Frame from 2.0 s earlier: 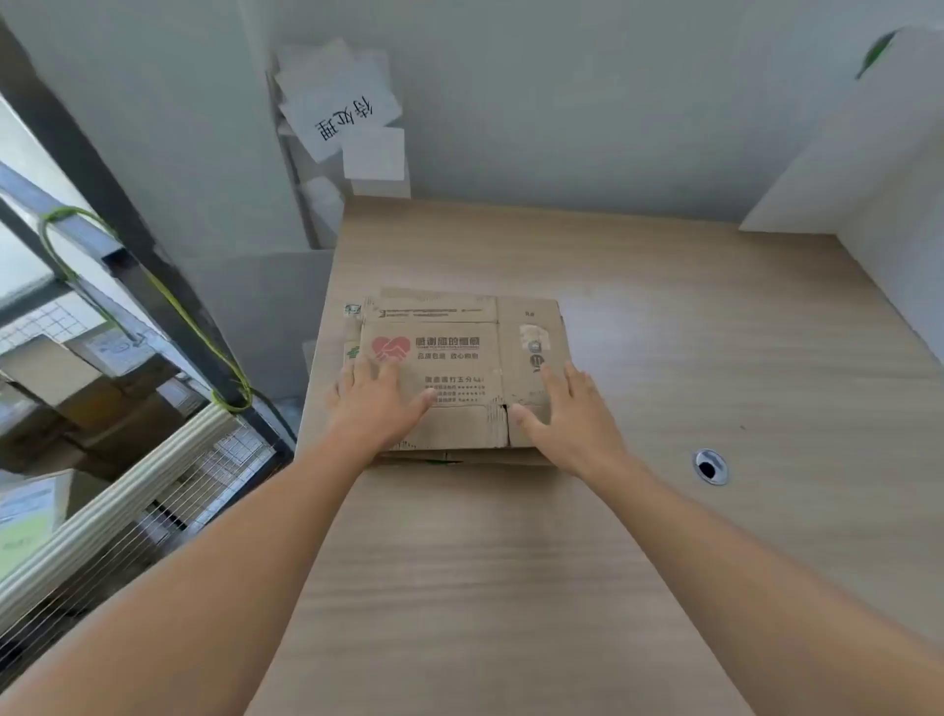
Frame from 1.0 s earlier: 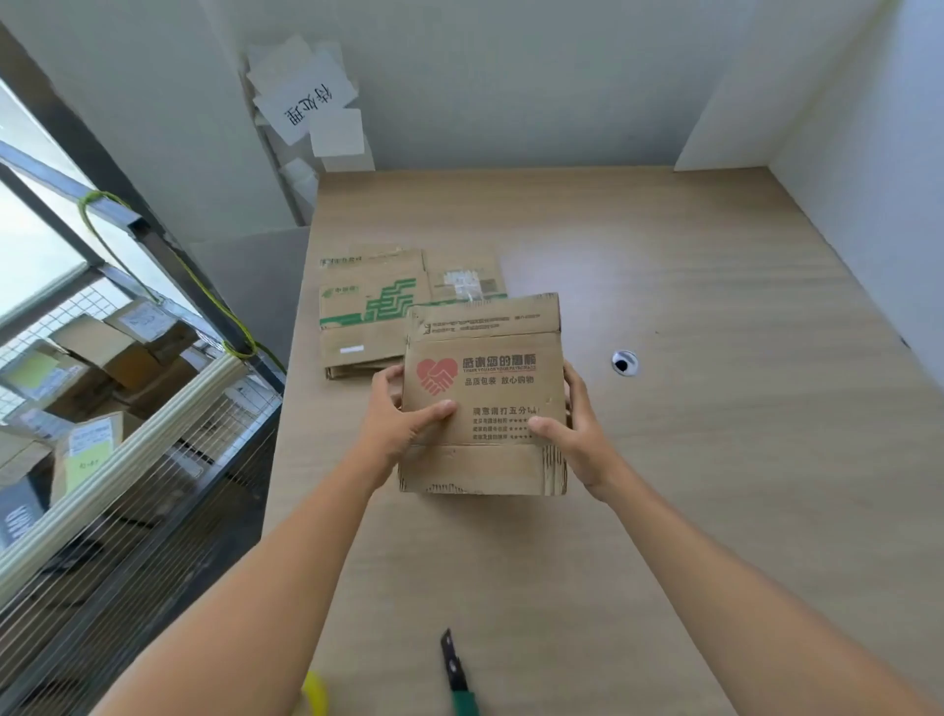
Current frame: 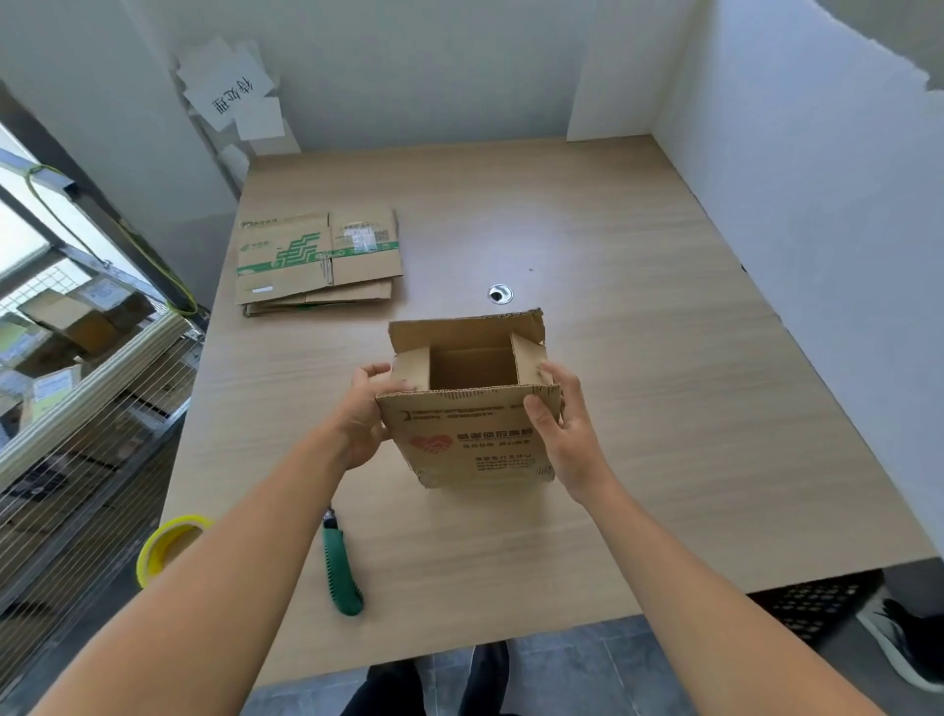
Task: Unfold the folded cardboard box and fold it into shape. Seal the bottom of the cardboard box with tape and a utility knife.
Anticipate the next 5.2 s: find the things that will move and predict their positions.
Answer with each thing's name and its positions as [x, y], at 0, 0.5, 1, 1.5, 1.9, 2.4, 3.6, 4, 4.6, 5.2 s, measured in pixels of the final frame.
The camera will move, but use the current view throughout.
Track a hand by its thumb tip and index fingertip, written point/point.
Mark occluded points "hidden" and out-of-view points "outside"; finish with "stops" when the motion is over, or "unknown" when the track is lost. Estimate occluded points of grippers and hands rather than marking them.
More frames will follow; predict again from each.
cardboard box with red heart print: [472, 402] [476, 440] [471, 443] [494, 451] [495, 466] [441, 458] stops
yellow tape roll: [177, 554] [177, 554] [177, 554] [177, 554] [177, 554] [177, 554] [390, 391] [401, 415] [400, 414] [419, 419]
left hand: [416, 386]/[394, 369] [409, 393]/[418, 382] [422, 421]/[401, 396] [449, 434]/[446, 430] [453, 455]/[437, 434] [333, 465]/[338, 461] [417, 423]/[405, 419] [422, 451]/[416, 439] [422, 444]/[407, 440] [433, 449]/[404, 451]
right hand: [523, 396]/[534, 364] [534, 426]/[531, 404] [524, 421]/[540, 380] [555, 427]/[569, 390] [542, 459]/[573, 419] [444, 466]/[455, 411] [448, 422]/[458, 398] [448, 417]/[458, 414] [466, 438]/[469, 440] [524, 414]/[529, 423]

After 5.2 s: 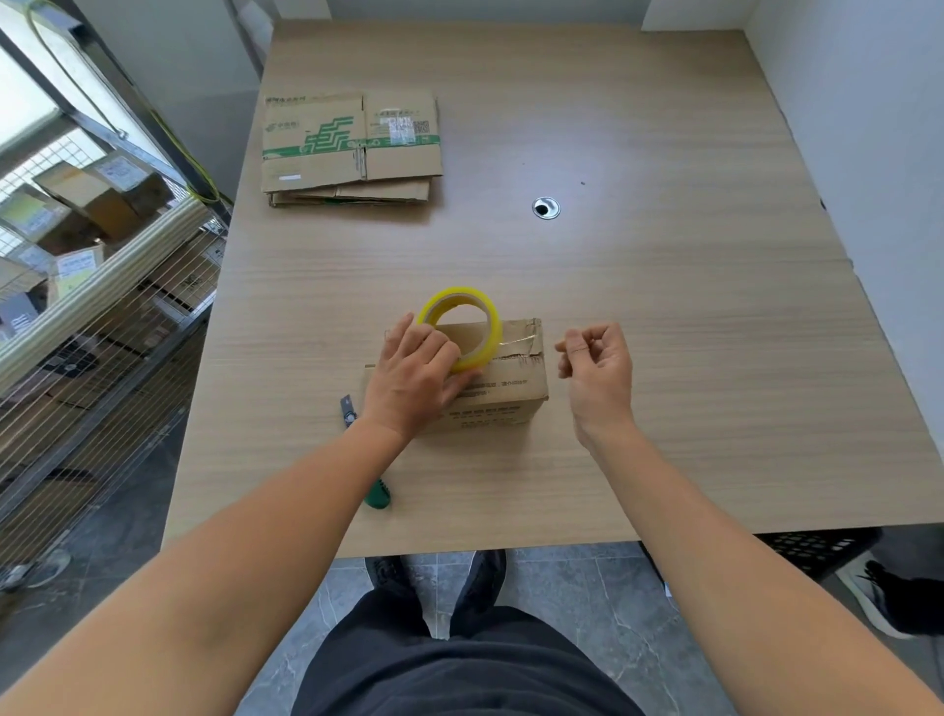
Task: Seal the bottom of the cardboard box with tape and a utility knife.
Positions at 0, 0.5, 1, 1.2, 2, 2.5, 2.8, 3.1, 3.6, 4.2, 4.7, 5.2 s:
cardboard box with red heart print: [475, 372] [475, 372] [475, 372] [475, 372] [475, 372] [475, 372] [475, 372] [475, 372] [480, 369] [482, 349] stops
yellow tape roll: [457, 328] [448, 338] [449, 338] [449, 337] [423, 325] [353, 357] [350, 362] [350, 365] [341, 378] [374, 357] [361, 365] [376, 365]
green utility knife: [364, 458] [364, 458] [364, 458] [364, 458] [364, 458] [364, 458] [364, 458] [364, 458] [364, 458] [364, 458] [406, 479] [419, 345]
left hand: [471, 360]/[440, 359] [475, 362]/[452, 350] [474, 360]/[452, 354] [474, 362]/[452, 354] [445, 354]/[416, 342] [381, 351]/[372, 339] [380, 357]/[383, 335] [382, 354]/[393, 321] [382, 364]/[405, 336] [403, 351]/[422, 322] stops
right hand: [572, 332]/[578, 341] [569, 342]/[569, 350] [552, 347]/[558, 361] [546, 352]/[551, 370] [500, 337]/[514, 301] [480, 344]/[503, 299] [478, 346]/[503, 297] [465, 347]/[481, 299] [433, 369]/[445, 321] [338, 482]/[381, 442] [402, 495]/[413, 502] [405, 369]/[420, 372]

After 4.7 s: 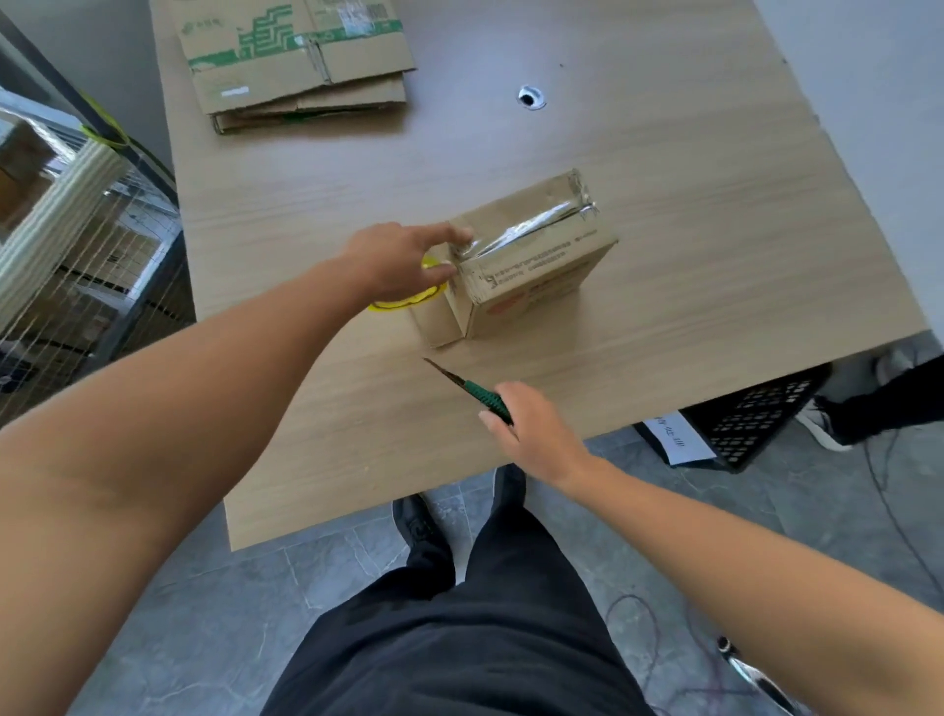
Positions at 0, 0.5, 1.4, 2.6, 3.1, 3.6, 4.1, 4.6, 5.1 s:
cardboard box with red heart print: [522, 255] [522, 255] [522, 255] [518, 230] [492, 227] [503, 221] stops
yellow tape roll: [410, 286] [430, 282] [390, 267] [376, 265] [376, 287] [448, 267] [501, 268] [483, 252] [465, 226]
green utility knife: [481, 396] [477, 249] [466, 318] [480, 243] [492, 246] [532, 260] [594, 222] [548, 209] [524, 231]
left hand: [454, 262]/[465, 231] [457, 268]/[464, 235] [420, 265]/[401, 252] [403, 259]/[388, 251] [402, 279]/[387, 271] [470, 265]/[461, 242] [506, 273]/[513, 265] [489, 234]/[501, 236] [464, 253]/[481, 212]
right hand: [484, 410]/[495, 415] [473, 275]/[480, 280] [474, 328]/[495, 327] [486, 268]/[496, 210] [497, 281]/[482, 215] [494, 259]/[489, 259] [556, 225]/[540, 225] [540, 249]/[545, 234] [515, 261]/[523, 223]

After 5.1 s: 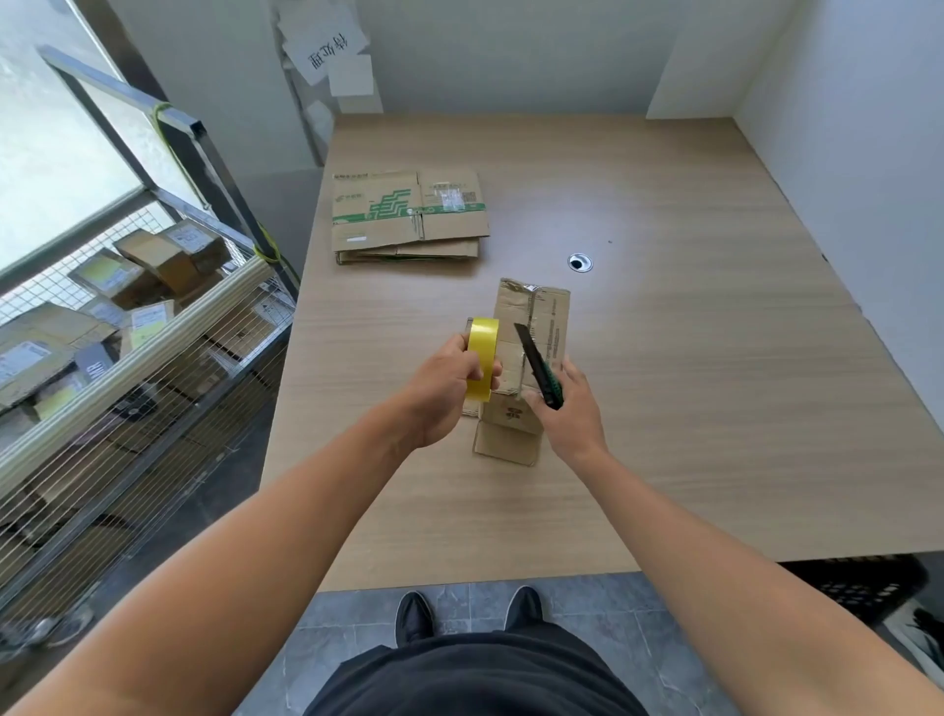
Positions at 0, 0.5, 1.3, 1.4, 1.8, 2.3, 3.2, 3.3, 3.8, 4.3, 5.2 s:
yellow tape roll: [481, 359] [493, 360] [560, 349] [564, 343] [557, 346] [559, 364] [573, 374] [575, 374] [590, 378] [601, 384] [598, 397]
green utility knife: [540, 368] [551, 367] [603, 293] [609, 286] [615, 294] [612, 314] [618, 314] [616, 314] [632, 312] [633, 313] [629, 328]
left hand: [476, 379]/[496, 351] [504, 351]/[504, 354] [558, 358]/[588, 314] [561, 355]/[594, 320] [550, 345]/[565, 340] [563, 372]/[578, 351] [573, 382]/[587, 366] [577, 390]/[589, 367] [592, 373]/[600, 363] [595, 391]/[608, 371] [587, 406]/[602, 377]
right hand: [527, 391]/[540, 362] [540, 391]/[548, 362] [576, 315]/[562, 305] [579, 309]/[567, 300] [584, 312]/[574, 309] [582, 332]/[569, 327] [591, 337]/[581, 337] [590, 335]/[584, 335] [603, 333]/[599, 337] [610, 339]/[606, 341] [604, 354]/[602, 353]

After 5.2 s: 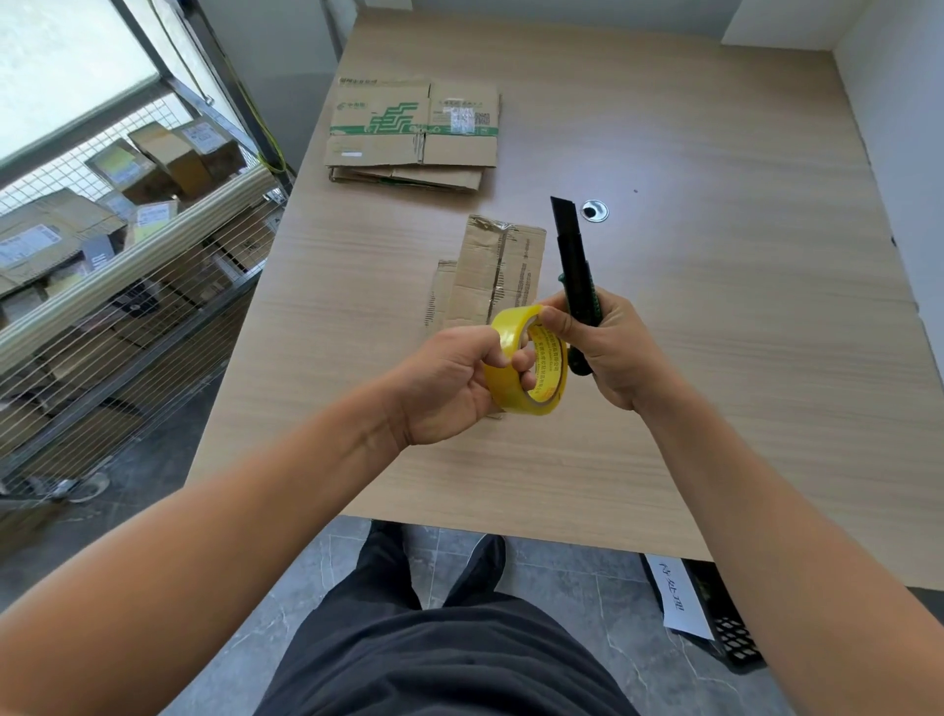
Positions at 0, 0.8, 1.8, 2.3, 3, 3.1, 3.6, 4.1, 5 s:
yellow tape roll: [525, 359] [395, 377] [336, 391] [357, 361] [401, 349] [399, 350] [407, 342] [423, 338] [433, 322]
green utility knife: [575, 285] [430, 363] [404, 350] [471, 359] [528, 354] [539, 349] [556, 344] [559, 327] [514, 342]
left hand: [506, 367]/[538, 338] [385, 412]/[423, 367] [327, 427]/[356, 383] [382, 361]/[364, 354] [415, 363]/[426, 331] [414, 356]/[426, 329] [442, 340]/[434, 325] [456, 333]/[458, 286] [457, 341]/[469, 292]
right hand: [541, 312]/[540, 311] [415, 384]/[422, 372] [378, 375]/[376, 388] [423, 357]/[434, 366] [484, 354]/[490, 354] [490, 350]/[499, 350] [520, 358]/[518, 360] [529, 344]/[531, 348] [504, 343]/[515, 330]

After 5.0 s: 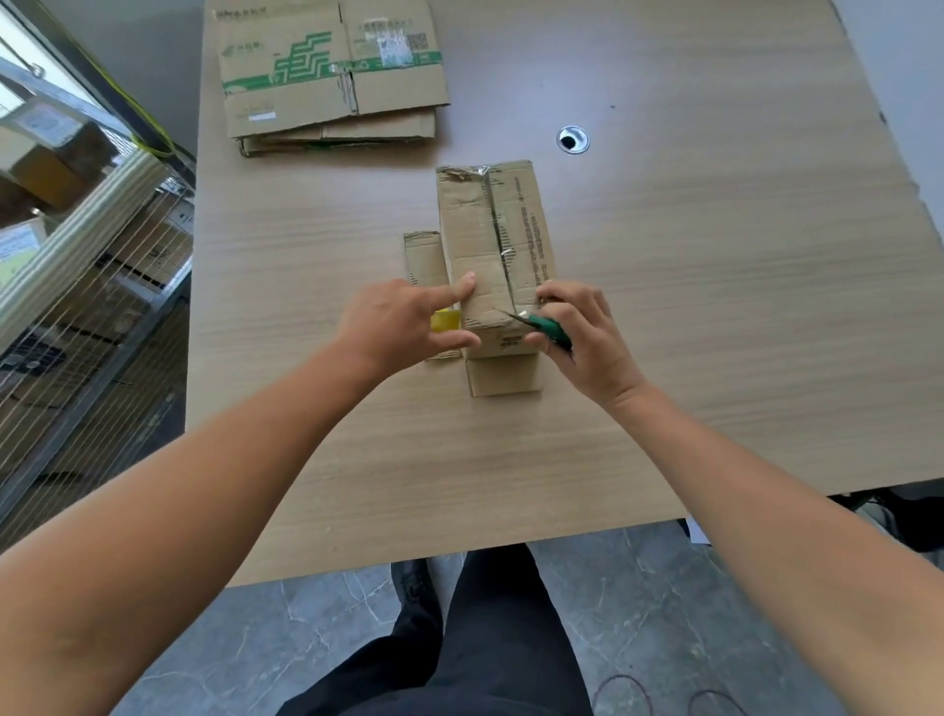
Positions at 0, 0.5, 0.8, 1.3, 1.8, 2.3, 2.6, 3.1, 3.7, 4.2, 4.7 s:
cardboard box with red heart print: [494, 269] [494, 269] [501, 260] [493, 260] [490, 261] [484, 243] [477, 273] [487, 282] [440, 303] [421, 334] [421, 334]
yellow tape roll: [440, 322] [450, 319] [422, 351] [381, 348] [359, 283] [371, 260] [323, 265] [331, 262] [356, 419] [379, 440] [324, 451]
green utility knife: [543, 326] [514, 305] [497, 338] [486, 370] [512, 318] [488, 307] [561, 293] [534, 305] [508, 283] [462, 376] [553, 368]
left hand: [478, 341]/[472, 274] [484, 324]/[476, 264] [436, 332]/[444, 316] [427, 325]/[417, 333] [387, 273]/[380, 276] [401, 258]/[388, 257] [369, 269]/[362, 266] [386, 272]/[379, 268] [413, 392]/[404, 392] [407, 407]/[418, 402] [376, 414]/[377, 410]
right hand: [530, 329]/[542, 311] [513, 307]/[503, 306] [494, 336]/[505, 304] [477, 348]/[492, 389] [476, 339]/[498, 334] [480, 310]/[498, 310] [555, 306]/[562, 295] [488, 319]/[516, 332] [490, 320]/[510, 310] [422, 402]/[433, 416] [507, 383]/[512, 397]

